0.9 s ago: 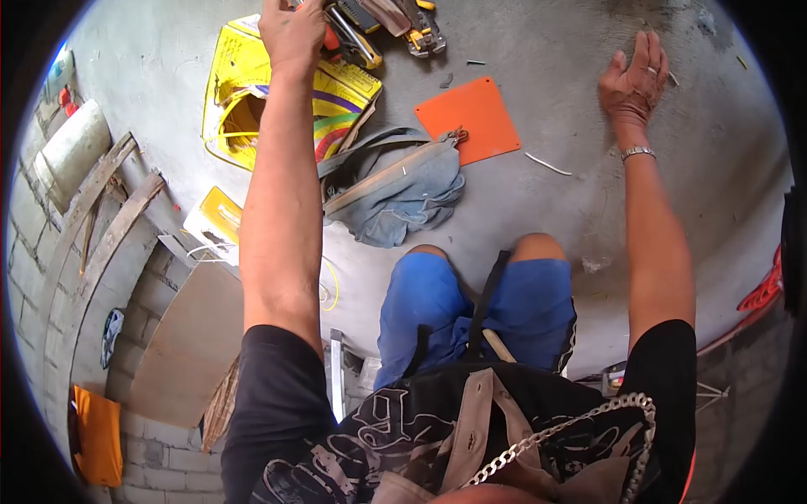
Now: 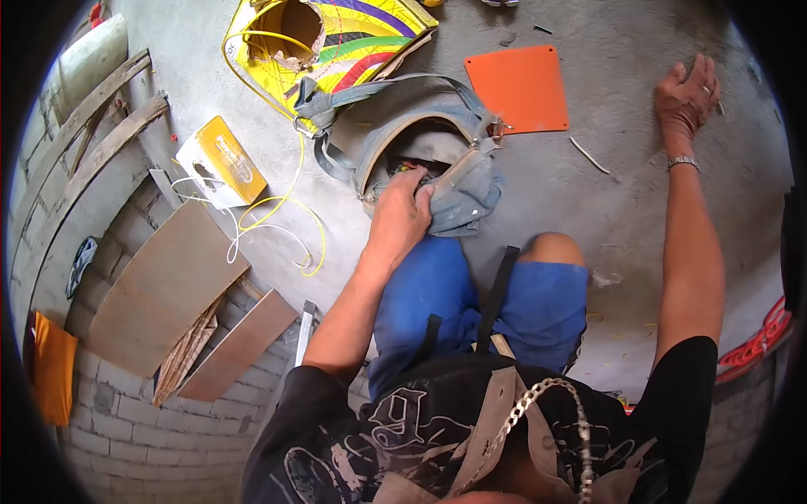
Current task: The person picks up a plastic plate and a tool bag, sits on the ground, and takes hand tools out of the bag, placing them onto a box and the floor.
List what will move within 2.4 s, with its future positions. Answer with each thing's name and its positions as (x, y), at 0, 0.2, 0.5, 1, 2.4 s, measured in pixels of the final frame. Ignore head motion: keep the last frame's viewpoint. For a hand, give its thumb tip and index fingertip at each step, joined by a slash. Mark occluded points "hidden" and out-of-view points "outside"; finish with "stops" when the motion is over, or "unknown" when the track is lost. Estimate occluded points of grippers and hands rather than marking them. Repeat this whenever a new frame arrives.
blue denim tool bag: (426, 170) (430, 165) (427, 168) (420, 167) (447, 169)
gray hand tool with ribbed grip: hidden (427, 174) (429, 185) (421, 187) (393, 5)
left hand: (428, 187)/(424, 170) (434, 196)/(433, 180) (423, 199)/(420, 183) (430, 203)/(418, 196) outside

